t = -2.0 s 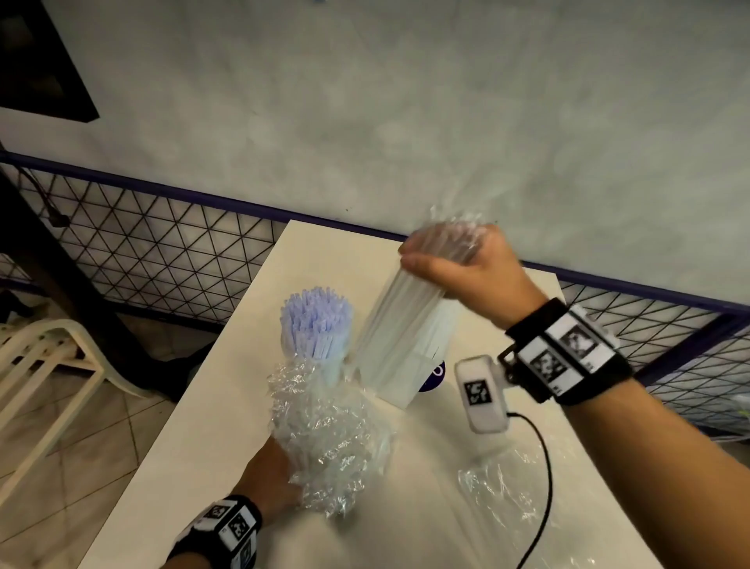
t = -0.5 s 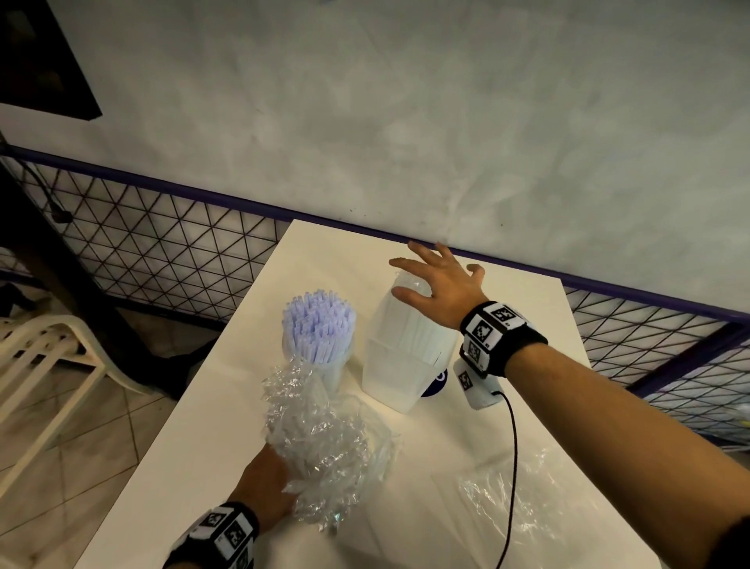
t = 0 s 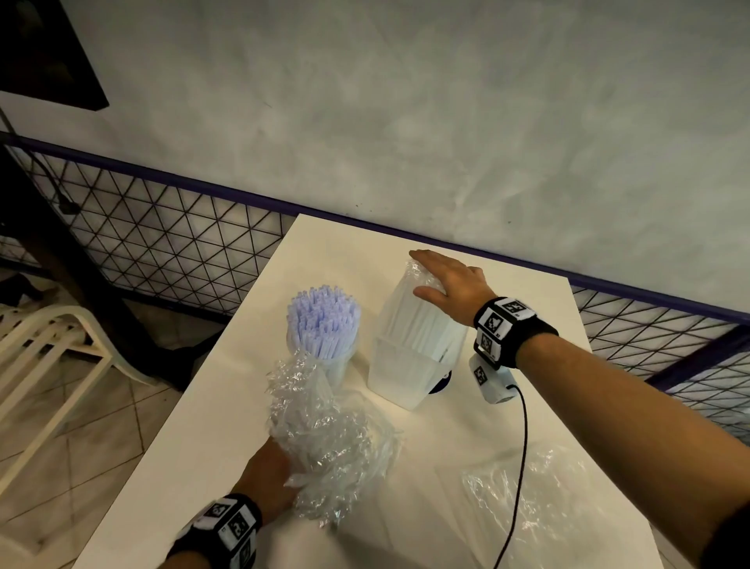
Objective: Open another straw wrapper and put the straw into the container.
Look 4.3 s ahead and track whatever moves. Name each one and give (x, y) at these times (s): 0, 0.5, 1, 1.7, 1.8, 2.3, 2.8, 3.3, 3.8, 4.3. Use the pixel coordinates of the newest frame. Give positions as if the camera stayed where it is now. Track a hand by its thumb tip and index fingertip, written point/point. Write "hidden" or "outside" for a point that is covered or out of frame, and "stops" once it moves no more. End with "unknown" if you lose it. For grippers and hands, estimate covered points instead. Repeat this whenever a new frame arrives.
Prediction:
large bundle of clear wrapped straws: (325, 439) (321, 439) (334, 420) (334, 424) (332, 425) (310, 418) (306, 412) (307, 410) (309, 410) (316, 410)
handful of clear wrapped straws: hidden hidden hidden hidden hidden (374, 427) (387, 417) (402, 389) (385, 390) (456, 327)
left hand: (315, 473)/(311, 471) (307, 458)/(294, 437) (334, 496)/(323, 430) (351, 476)/(329, 408) (351, 476)/(332, 419) (336, 466)/(309, 462) (334, 455)/(318, 434) (331, 455)/(319, 451) (334, 454)/(315, 432) (334, 455)/(317, 442)
right hand: (416, 286)/(414, 251) (388, 431)/(363, 327) (331, 457)/(352, 367) (331, 466)/(353, 389) (332, 466)/(344, 393) (362, 430)/(365, 410) (368, 407)/(373, 411) (384, 378)/(387, 373) (361, 380)/(369, 367) (438, 305)/(442, 293)

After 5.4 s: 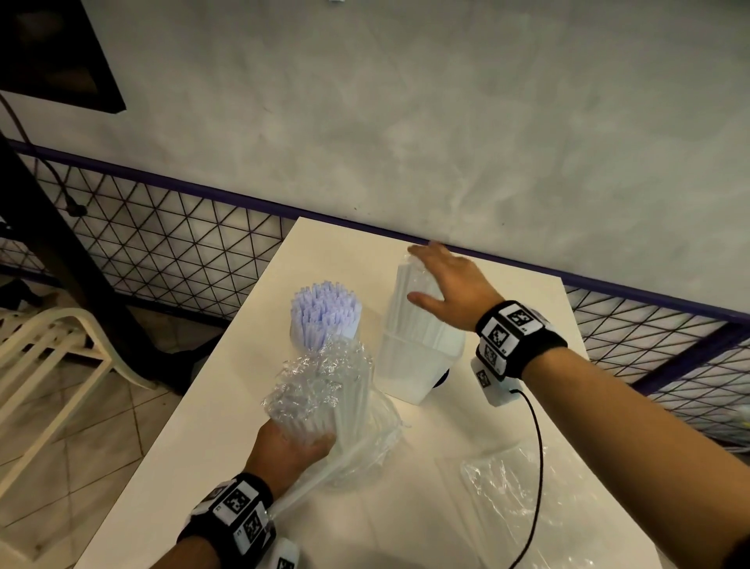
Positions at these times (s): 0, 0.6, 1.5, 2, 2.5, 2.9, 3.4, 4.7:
handful of clear wrapped straws: hidden hidden hidden hidden hidden (379, 401) (384, 400) (441, 277)
left hand: (335, 438)/(314, 458) (338, 434)/(319, 433) unknown
right hand: (410, 293)/(413, 246) (420, 290)/(409, 270) (309, 513)/(290, 494) (313, 453)/(309, 436) (342, 401)/(369, 336) (355, 401)/(368, 378) (362, 396)/(367, 387) (421, 265)/(436, 248)

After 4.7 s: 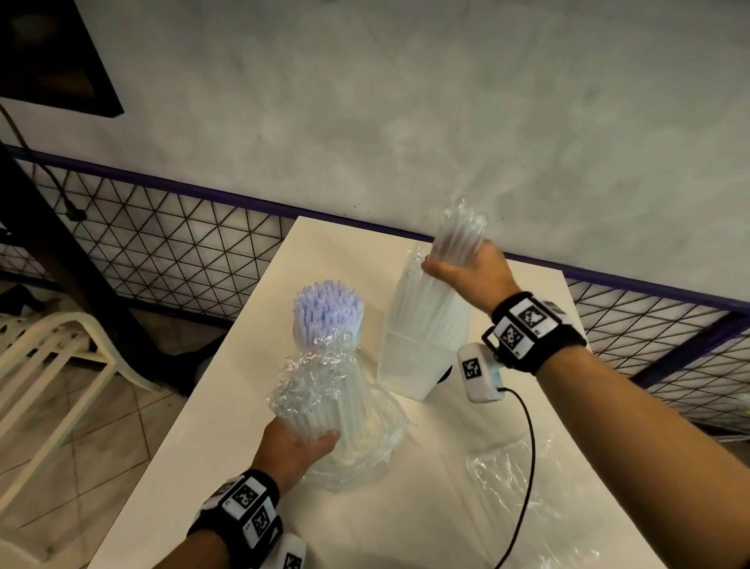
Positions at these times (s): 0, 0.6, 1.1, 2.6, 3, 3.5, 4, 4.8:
handful of clear wrapped straws: hidden hidden hidden (384, 391) (384, 390) (440, 303) (443, 267) hidden
left hand: (339, 437)/(326, 434) (337, 436)/(318, 444) (339, 434)/(317, 455) (345, 440)/(328, 420) (343, 437)/(326, 434) (344, 437)/(319, 433) (343, 435)/(319, 446) (339, 437)/(319, 447)
right hand: (423, 262)/(437, 245) (407, 314)/(408, 271) (404, 302)/(389, 275) (363, 393)/(367, 379) (364, 391)/(376, 379) (426, 287)/(424, 277) (426, 248)/(432, 245) (413, 295)/(398, 266)

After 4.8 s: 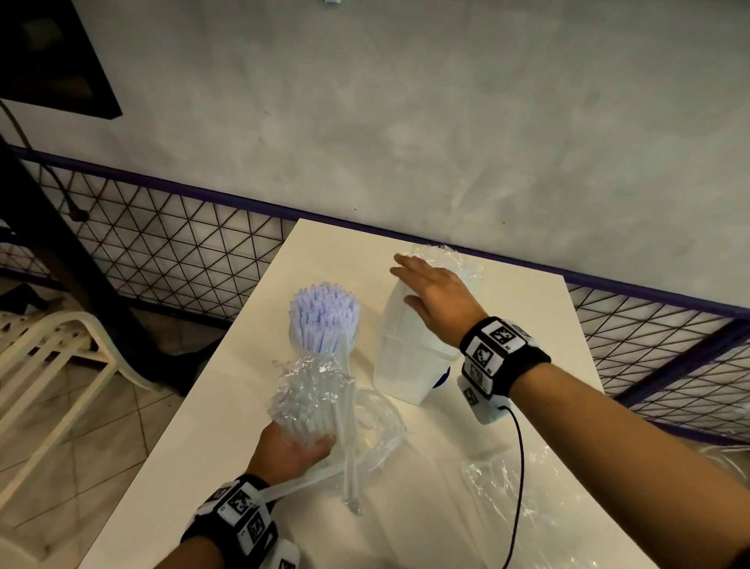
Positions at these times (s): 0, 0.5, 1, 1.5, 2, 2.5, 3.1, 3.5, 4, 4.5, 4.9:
handful of clear wrapped straws: hidden hidden hidden (393, 415) (350, 403) (365, 394) (437, 295) (466, 258) (445, 295) hidden hidden
right hand: (409, 298)/(395, 269) (391, 442)/(335, 440) (306, 525)/(294, 491) (385, 416)/(377, 391) (341, 417)/(322, 368) (342, 403)/(348, 391) (408, 297)/(410, 284) (447, 249)/(454, 234) (430, 278)/(488, 199) (412, 299)/(409, 272) (406, 320)/(416, 258)

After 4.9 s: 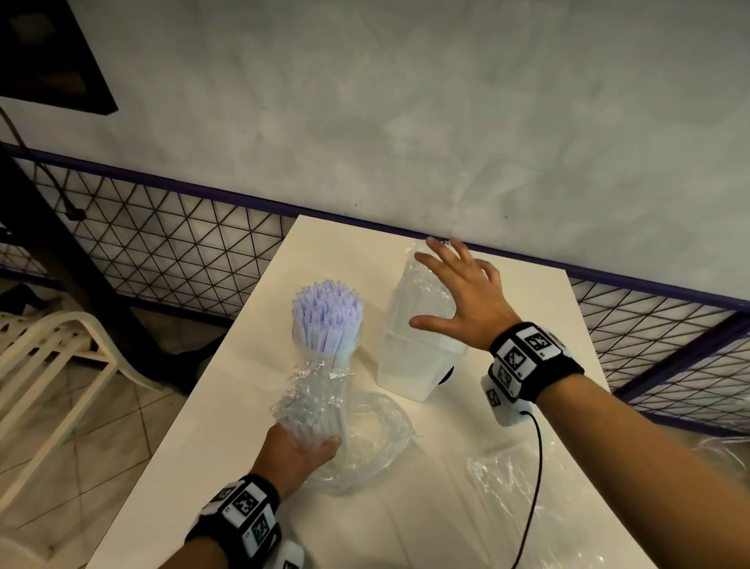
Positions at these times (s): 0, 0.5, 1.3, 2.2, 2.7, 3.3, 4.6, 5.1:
handful of clear wrapped straws: hidden hidden hidden (365, 407) (407, 370) (446, 286) hidden hidden
left hand: (341, 442)/(312, 456) (338, 441)/(311, 451) (341, 440)/(313, 446) (348, 441)/(332, 411) (347, 444)/(331, 424) (346, 445)/(334, 420) (345, 446)/(333, 426) (349, 444)/(331, 411)
right hand: (411, 318)/(420, 254) (429, 317)/(425, 262) (398, 287)/(390, 263) (344, 408)/(349, 408) (385, 362)/(394, 360) (422, 282)/(430, 275) (409, 303)/(405, 273) (413, 301)/(388, 278)

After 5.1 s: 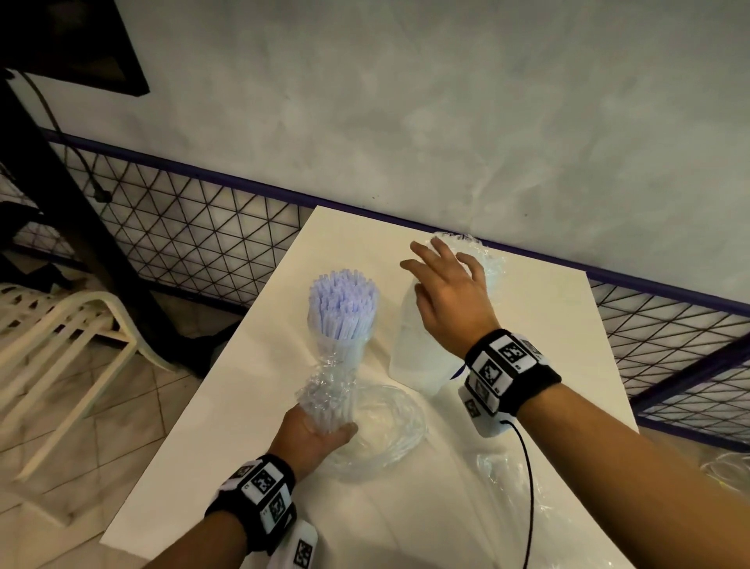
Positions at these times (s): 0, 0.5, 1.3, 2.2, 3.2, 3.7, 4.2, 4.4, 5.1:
handful of clear wrapped straws: hidden hidden (376, 394) (381, 391) (467, 268) (456, 283) hidden hidden hidden
left hand: (360, 431)/(343, 398) (361, 432)/(356, 395) (361, 435)/(350, 403) (352, 428)/(346, 410) (349, 425)/(358, 409) stops
right hand: (430, 293)/(405, 269) (351, 413)/(334, 377) (358, 397)/(362, 392) (359, 396)/(361, 388) (448, 252)/(454, 248) (438, 256)/(490, 173) (421, 291)/(411, 257) (419, 301)/(408, 271) (418, 307)/(404, 276)

